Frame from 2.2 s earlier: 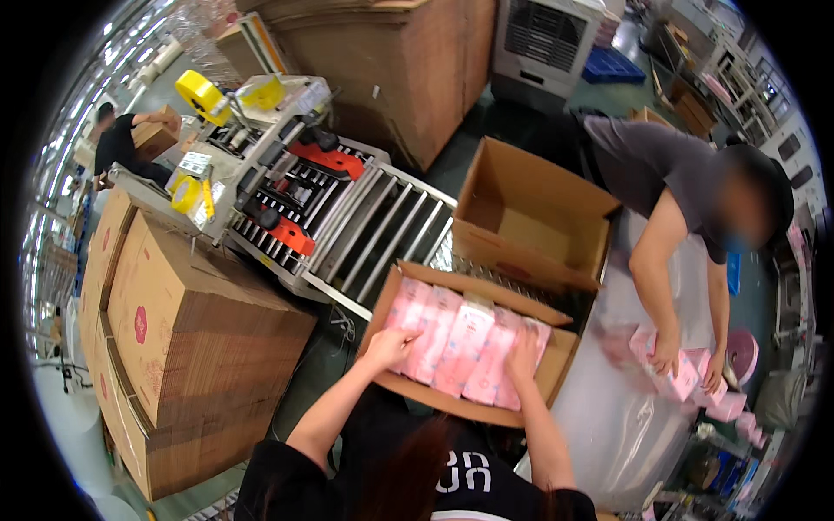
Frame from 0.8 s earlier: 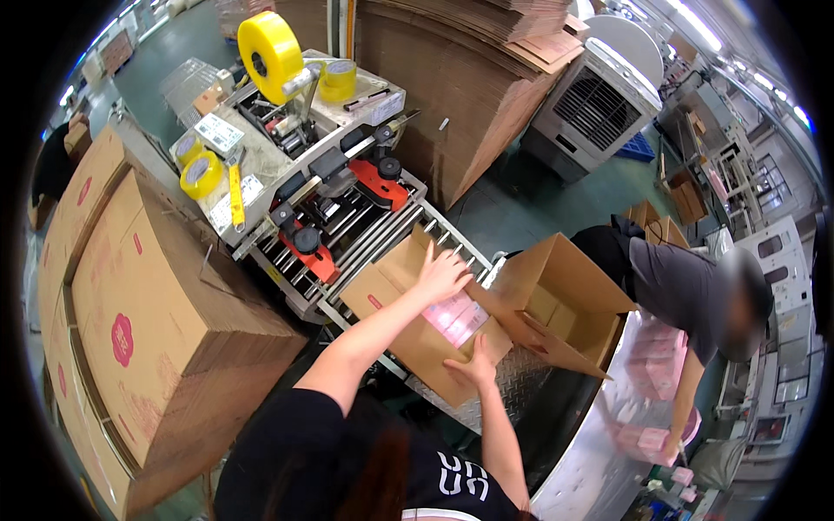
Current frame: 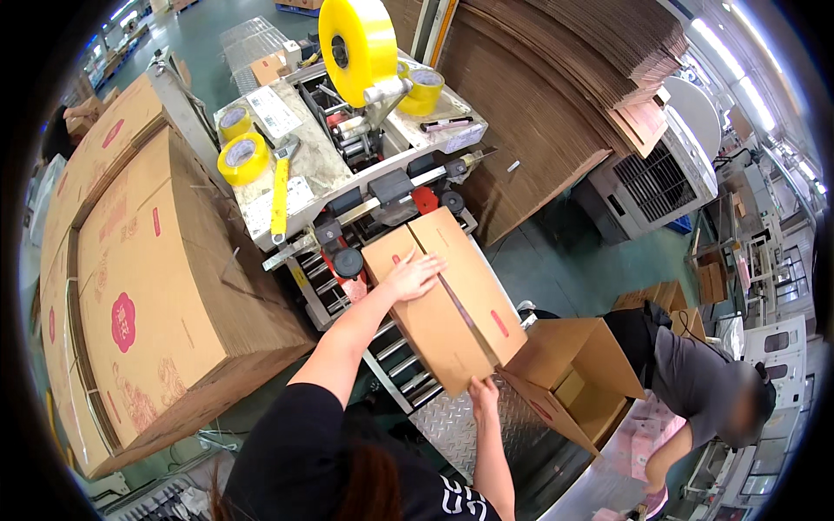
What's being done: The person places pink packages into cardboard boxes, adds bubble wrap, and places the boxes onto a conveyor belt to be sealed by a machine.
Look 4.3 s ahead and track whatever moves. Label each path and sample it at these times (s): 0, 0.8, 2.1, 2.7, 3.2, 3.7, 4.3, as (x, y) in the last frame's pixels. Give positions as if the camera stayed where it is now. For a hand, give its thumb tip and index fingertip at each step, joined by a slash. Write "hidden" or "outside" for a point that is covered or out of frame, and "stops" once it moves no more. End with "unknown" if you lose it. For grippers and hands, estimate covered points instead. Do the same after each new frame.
cardboard box filled with pink packages: (443, 297) (210, 105) stops
cardboard box with red logo: (133, 306) (128, 329) outside (490, 495) (520, 500) (502, 474) (502, 518)
left hand: (433, 283)/(444, 266) (228, 364)/(221, 342) outside (437, 451)/(466, 455) (457, 463)/(453, 470) (444, 487)/(469, 479) (499, 484)/(505, 463)
right hand: (470, 377)/(474, 369) (432, 430)/(438, 419) (531, 514)/(552, 500) (546, 500)/(581, 486) (582, 500)/(586, 502) (513, 502)/(527, 491) (538, 518)/(563, 504)

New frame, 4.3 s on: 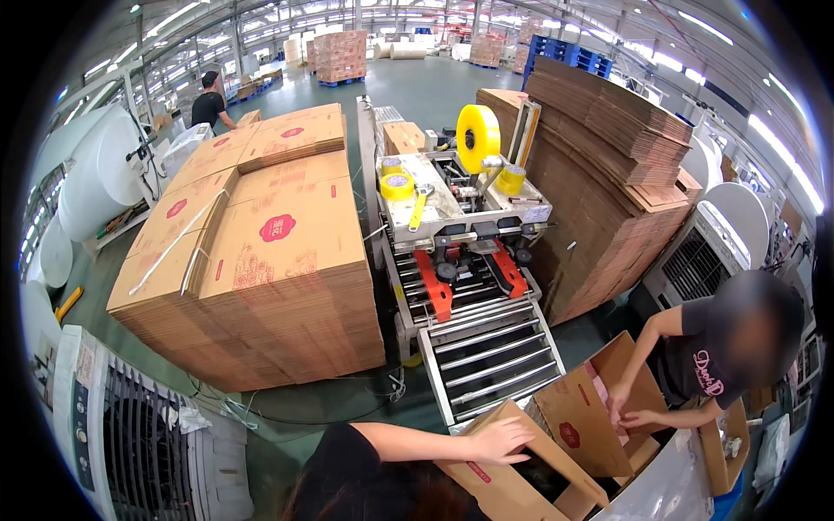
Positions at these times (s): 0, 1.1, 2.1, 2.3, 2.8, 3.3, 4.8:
cardboard box with red logo: (521, 472) (541, 468) (526, 469) (533, 471) (531, 471) (540, 479) (533, 470)
left hand: (524, 459)/(534, 434) (515, 419)/(519, 404) (503, 407)/(539, 388) (504, 432)/(531, 406) (509, 490)/(529, 485) (496, 479)/(505, 484) outside/(533, 519)
right hand: (555, 513)/(583, 512) (490, 448)/(506, 443) outside (519, 520)/(540, 514) (533, 503)/(549, 496) outside outside

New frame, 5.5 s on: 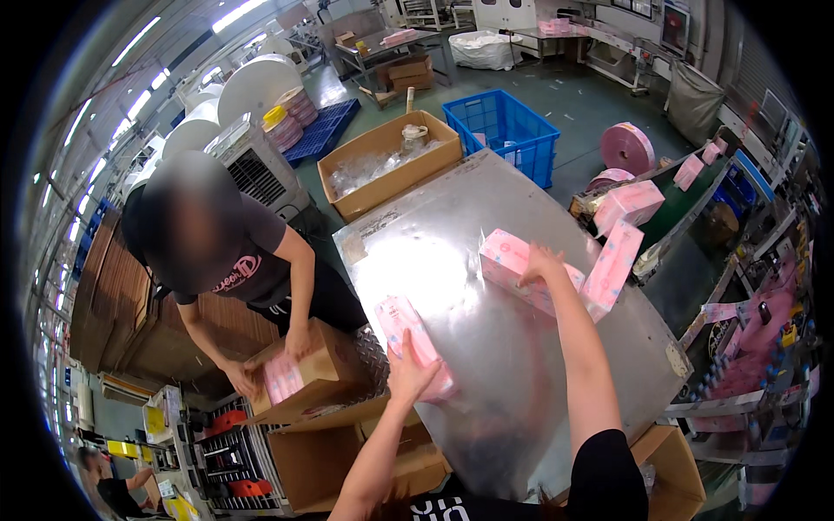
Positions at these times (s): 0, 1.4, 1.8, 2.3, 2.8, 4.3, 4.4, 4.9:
bunch of pink tissue packages: (414, 345) (461, 308) (520, 356) (529, 399) (470, 406) (378, 453) (383, 453) (372, 458)
left hand: (438, 366)/(401, 332) (460, 327)/(426, 286) (462, 367)/(448, 309) (449, 395)/(453, 394) (387, 426)/(397, 398) (364, 438)/(356, 433) (370, 436)/(362, 427) (372, 446)/(371, 438)
right hand: (518, 286)/(521, 252) (571, 273)/(553, 241) (559, 370)/(562, 328) (618, 410)/(609, 407) (617, 392)/(606, 373) (409, 415)/(415, 413) (415, 418)/(422, 415) (469, 337)/(457, 302)

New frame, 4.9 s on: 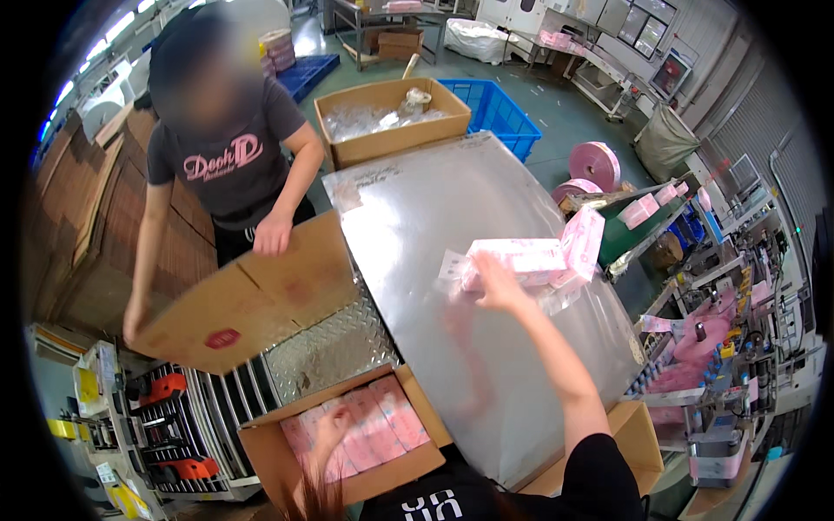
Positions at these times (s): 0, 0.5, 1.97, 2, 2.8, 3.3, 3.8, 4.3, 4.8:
bunch of pink tissue packages: (515, 263) (476, 312) (502, 321) (501, 322) (514, 320) (513, 319) (506, 379) (437, 429) (332, 510)
left hand: (348, 416)/(345, 407) (465, 359)/(452, 317) (466, 336)/(439, 310) (465, 336)/(438, 311) (451, 344)/(426, 320) (436, 333)/(404, 317) (424, 390)/(421, 383) (345, 436)/(345, 399) outside/(286, 504)
right hand: (476, 302)/(469, 266) (504, 284)/(513, 247) (551, 230)/(559, 219) (552, 232)/(560, 222) (548, 242)/(561, 225) (564, 294)/(574, 274) (576, 345)/(561, 346) (566, 342)/(547, 323) (435, 465)/(416, 433)

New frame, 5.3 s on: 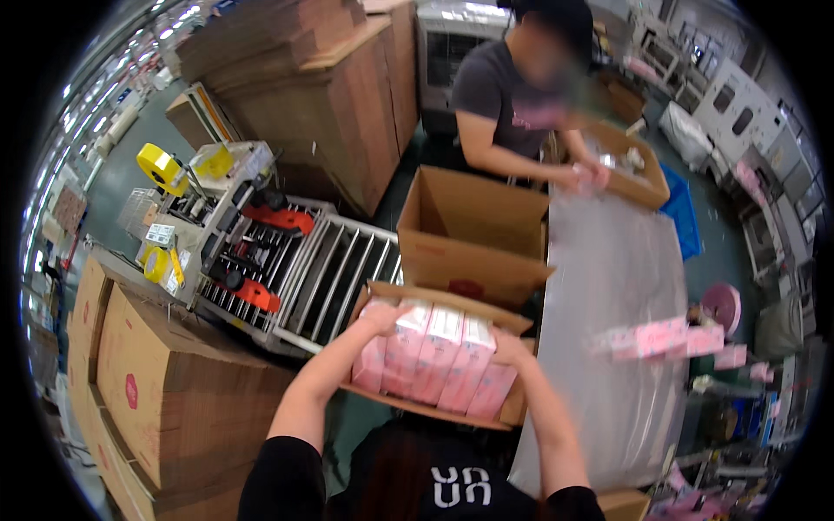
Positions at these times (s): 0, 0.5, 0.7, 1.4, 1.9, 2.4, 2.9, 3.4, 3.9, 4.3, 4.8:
cardboard box with red logo: (437, 354) (437, 354) (412, 360) (328, 309) (310, 308) (319, 302) (270, 267) (214, 269) stops
cardboard box with red logo: (134, 384) (134, 384) (134, 384) (134, 384) (134, 384) (134, 384) (134, 384) (134, 384) (127, 405) (111, 417) (221, 451)
bunch of pink tissue packages: (434, 357) (410, 372) (397, 363) (259, 295) (259, 295) hidden hidden hidden hidden hidden hidden
left hand: (373, 337)/(391, 313) (375, 383)/(381, 363) (346, 363)/(342, 337) (293, 282)/(298, 265) (331, 273)/(335, 267) (319, 301)/(320, 285) (277, 266)/(280, 257) (203, 305)/(203, 299) (169, 369)/(165, 355) (117, 371)/(110, 359) (290, 506)/(249, 493)
right hand: (478, 359)/(474, 333) (460, 362)/(467, 344) (426, 373)/(433, 351) (394, 344)/(425, 325) (361, 337)/(388, 308) (383, 352)/(393, 357) (351, 312)/(352, 300) (314, 336)/(318, 334) (358, 371)/(360, 360) (421, 412)/(423, 398) (397, 428)/(404, 396)

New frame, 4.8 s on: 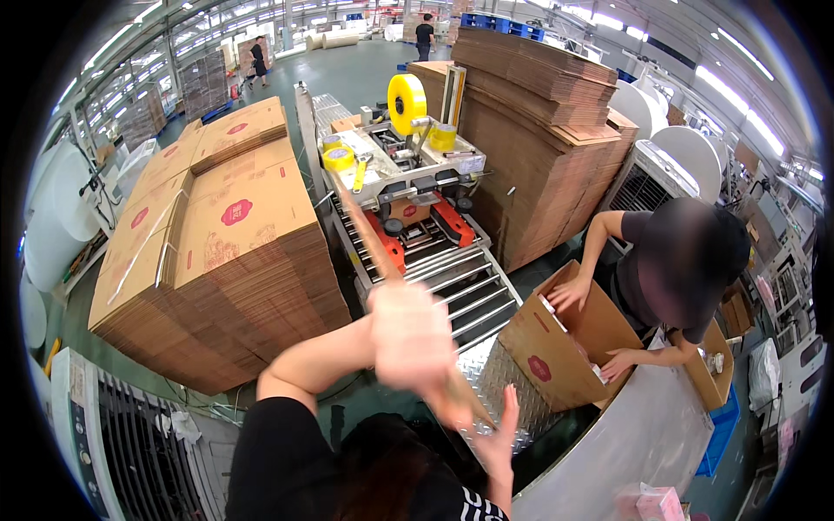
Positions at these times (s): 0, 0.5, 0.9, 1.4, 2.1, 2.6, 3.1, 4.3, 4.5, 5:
cardboard box with red logo: (404, 306) (486, 376) (475, 360) (499, 394) (496, 391) (484, 327) (517, 401) (547, 477) stops
left hand: (471, 377)/(428, 347) (433, 297)/(434, 281) (418, 337)/(428, 342) (453, 414)/(468, 420) (468, 379)/(474, 358) (397, 262)/(401, 264) (442, 345)/(448, 332) (474, 438)/(498, 442) (478, 446)/(496, 455) (488, 436)/(494, 448)
right hand: (476, 419)/(506, 399) (546, 437)/(557, 433) (556, 429)/(565, 444) (506, 469)/(504, 468) (529, 451)/(563, 457) (484, 399)/(484, 385) (487, 428)/(502, 422) outside outside outside

